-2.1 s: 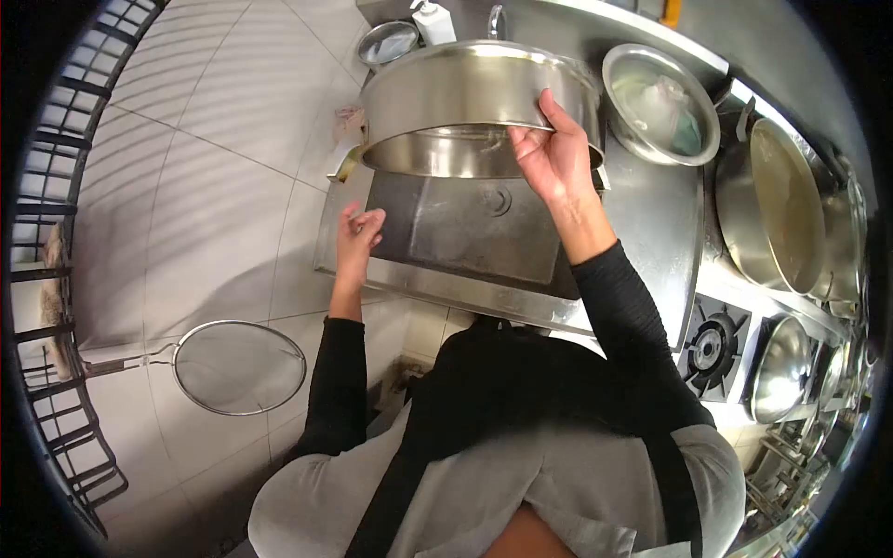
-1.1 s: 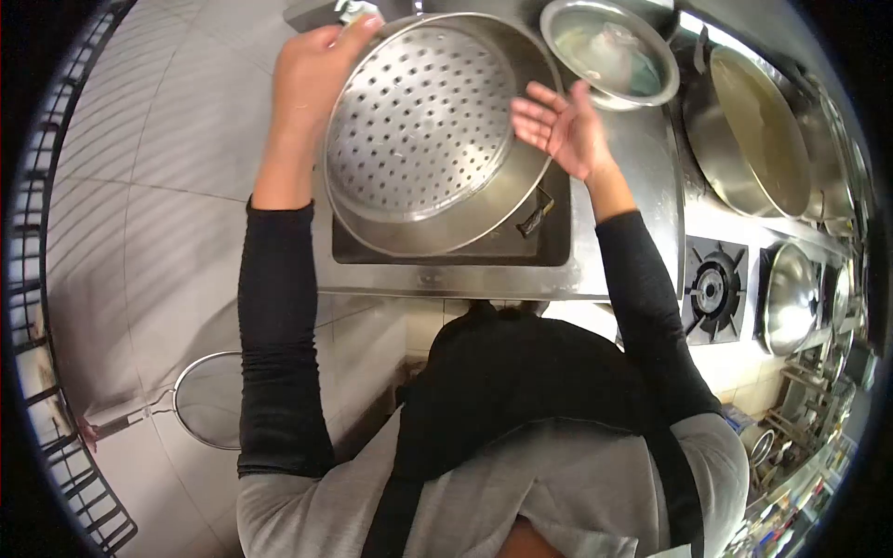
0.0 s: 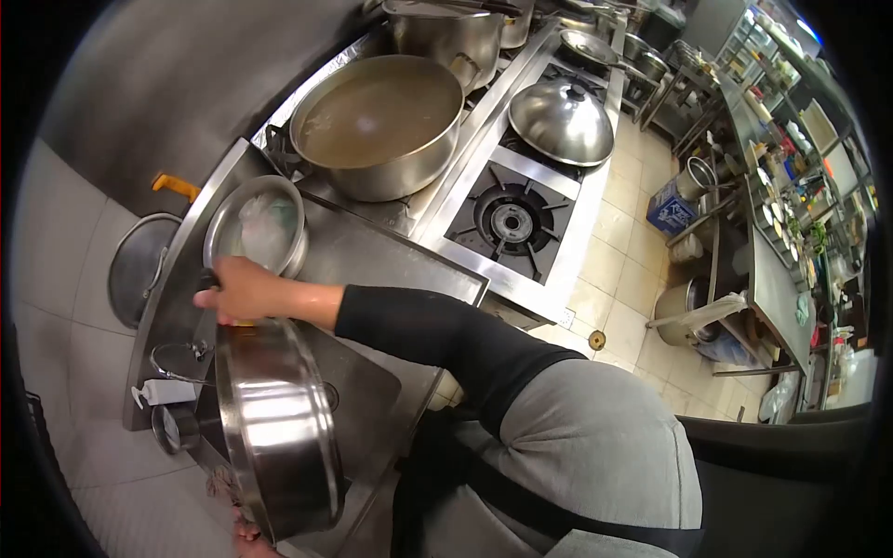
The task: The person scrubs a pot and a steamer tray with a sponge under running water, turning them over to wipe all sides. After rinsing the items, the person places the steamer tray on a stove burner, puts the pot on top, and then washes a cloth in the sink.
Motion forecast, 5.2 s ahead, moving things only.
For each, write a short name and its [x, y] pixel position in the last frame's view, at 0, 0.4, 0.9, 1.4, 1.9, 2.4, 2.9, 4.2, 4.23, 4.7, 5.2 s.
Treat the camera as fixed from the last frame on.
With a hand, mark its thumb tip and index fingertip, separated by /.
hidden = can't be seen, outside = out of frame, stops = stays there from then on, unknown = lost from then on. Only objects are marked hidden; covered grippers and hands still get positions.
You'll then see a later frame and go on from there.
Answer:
perforated steel steamer tray: [276, 425] [242, 436] [228, 418] [300, 137] [367, 101] [372, 110] stops
domed steel lid: [561, 121] [561, 121] [561, 121] [561, 121] [561, 121] [561, 121] [557, 127] [482, 15] [467, 28] [351, 71] [344, 76]
left hand: [239, 521]/[238, 512] [299, 460]/[305, 450] [285, 448]/[290, 435] [152, 210]/[146, 203] [254, 101]/[242, 100] [228, 159]/[215, 152] [296, 364]/[278, 353] [315, 374]/[306, 374] [318, 372]/[307, 374] [436, 338]/[414, 315] [387, 401]/[364, 387]
right hand: [203, 297]/[222, 294] [110, 445]/[114, 423] [72, 411]/[87, 377] outside/[402, 2] [474, 14]/[467, 23] [533, 71]/[540, 72] [561, 99]/[570, 93] outside outside [323, 4]/outside [312, 18]/[328, 13]

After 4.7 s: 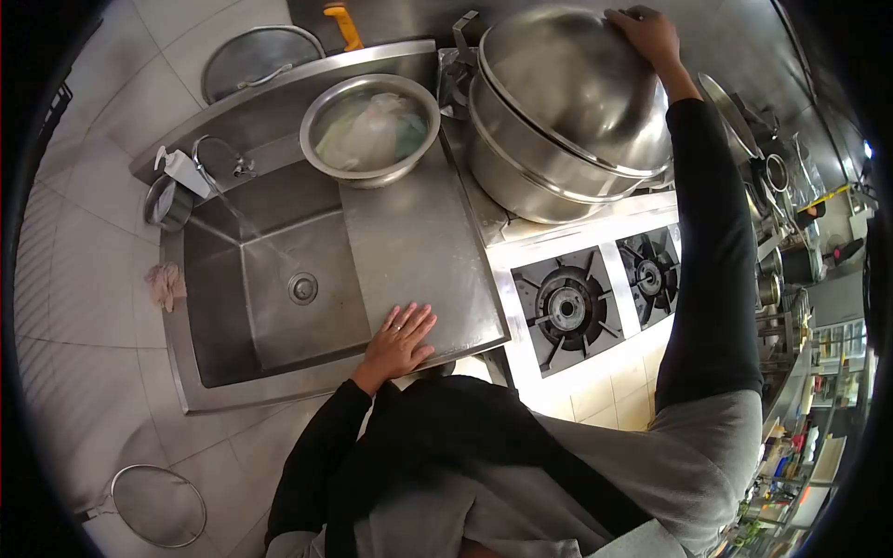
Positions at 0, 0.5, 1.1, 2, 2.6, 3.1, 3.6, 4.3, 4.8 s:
pale pink cloth: [165, 285] [165, 285] [162, 268] [247, 270] [234, 279] [191, 294] [264, 194] [203, 218] [222, 222]
curved chrome faucet spout: [204, 138] [204, 138] [204, 138] [204, 138] [178, 146] [182, 130] [238, 101] hidden hidden
left hand: [434, 346]/[435, 313] [351, 354]/[345, 327] [176, 262]/[158, 260] [222, 255]/[226, 258] [221, 269]/[228, 270] [181, 292]/[171, 281] [234, 181]/[230, 180] [201, 223]/[183, 210] unknown
right hand: [612, 12]/[630, 16] [594, 15]/[609, 23] [299, 169]/[301, 156] [219, 197]/[216, 201] [167, 146]/[166, 142] [167, 135]/[173, 130] [248, 97]/[255, 94] [183, 196]/[187, 183] unknown

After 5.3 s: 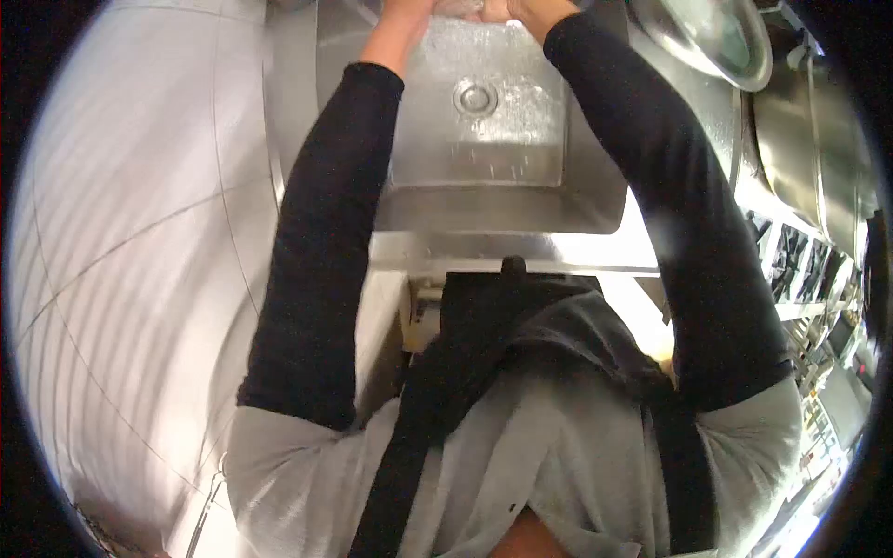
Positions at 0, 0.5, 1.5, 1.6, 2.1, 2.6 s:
pale pink cloth: [460, 8] outside [597, 78] stops
left hand: outside outside [485, 131]/[491, 136] [498, 169]/[500, 172] [535, 137]/[532, 145] [538, 107]/[542, 106]
right hand: outside outside [606, 91]/[601, 59] [606, 93]/[602, 60] [615, 92]/[603, 55] [607, 88]/[601, 55]

